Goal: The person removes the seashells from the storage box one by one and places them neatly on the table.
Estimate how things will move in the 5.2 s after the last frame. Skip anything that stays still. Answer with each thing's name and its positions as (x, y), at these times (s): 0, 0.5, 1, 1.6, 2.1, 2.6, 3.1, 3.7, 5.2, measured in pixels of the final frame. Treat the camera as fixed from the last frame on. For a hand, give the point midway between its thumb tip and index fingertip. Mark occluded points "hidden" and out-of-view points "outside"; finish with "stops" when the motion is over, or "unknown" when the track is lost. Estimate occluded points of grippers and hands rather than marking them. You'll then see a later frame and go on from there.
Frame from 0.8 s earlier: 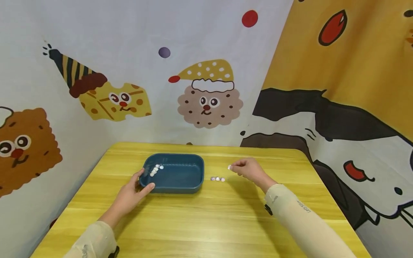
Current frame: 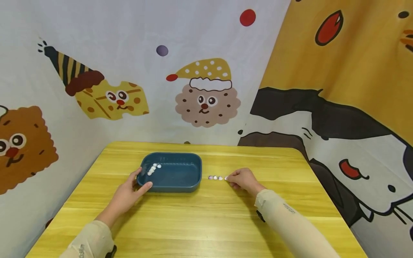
right hand: (229, 180) (228, 181) (228, 181) (228, 182) (228, 181) (227, 182) (227, 182) (227, 182) (150, 175)

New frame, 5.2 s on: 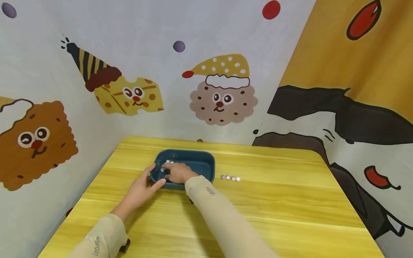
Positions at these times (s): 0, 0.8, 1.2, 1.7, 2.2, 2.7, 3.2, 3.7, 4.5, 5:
small pale lilac seashell: (163, 170) (163, 170) (168, 180) (174, 181) (185, 181) (191, 167) (224, 162) (247, 179) (244, 180) (243, 180)
right hand: (163, 172) (175, 178) (166, 181) (170, 184) (184, 182) (189, 167) (223, 163) (248, 179) stops

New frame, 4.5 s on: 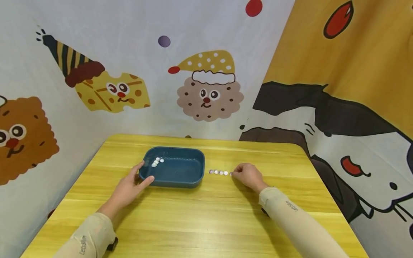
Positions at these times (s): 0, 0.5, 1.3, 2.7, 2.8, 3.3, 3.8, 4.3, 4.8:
small white and purple seashell: (161, 161) (161, 161) (161, 161) (161, 161) (161, 161) hidden hidden hidden (178, 166)
small purple-patterned seashell: (156, 162) (156, 162) (156, 162) (156, 162) (156, 162) (156, 162) (167, 165) (177, 168) (176, 168)
white fan-shaped seashell: (157, 159) (157, 159) (157, 159) (157, 159) (157, 159) (157, 159) (161, 162) (168, 163) (168, 163)
right hand: (234, 175) (233, 175) (234, 172) (182, 151) (172, 157) (158, 167) (160, 167) (174, 164) (176, 164)

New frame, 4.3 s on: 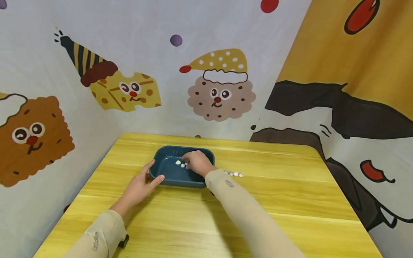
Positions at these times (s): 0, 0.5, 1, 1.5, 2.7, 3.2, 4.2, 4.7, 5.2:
small white and purple seashell: hidden (187, 166) (187, 168) (188, 169) (244, 162) (246, 175) stops
right hand: (184, 163) (186, 164) (188, 168) (187, 171) (246, 163) (251, 177) (249, 178) (250, 178) (256, 162)

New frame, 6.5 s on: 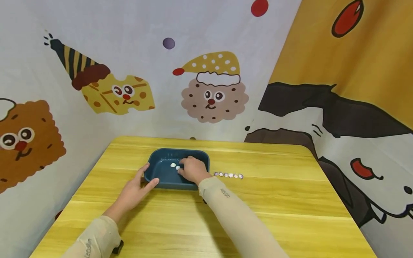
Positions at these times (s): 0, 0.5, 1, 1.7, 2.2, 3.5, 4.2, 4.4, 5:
small purple-patterned seashell: (181, 169) (179, 169) (179, 170) (180, 170) hidden (178, 171) (212, 150) (232, 151) (249, 176)
right hand: (179, 168) (178, 172) (179, 172) (179, 171) (180, 168) (181, 172) (214, 152) (235, 154) (252, 177)

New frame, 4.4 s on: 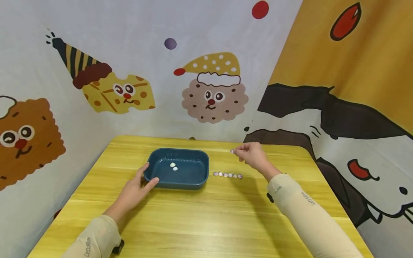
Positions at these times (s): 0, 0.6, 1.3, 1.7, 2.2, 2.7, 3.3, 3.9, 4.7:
small purple-patterned seashell: (232, 151) (248, 176) (245, 176) stops
right hand: (234, 154) (251, 177) (249, 179) (248, 178) (248, 178) (249, 176) (249, 174) (212, 149) (173, 170)

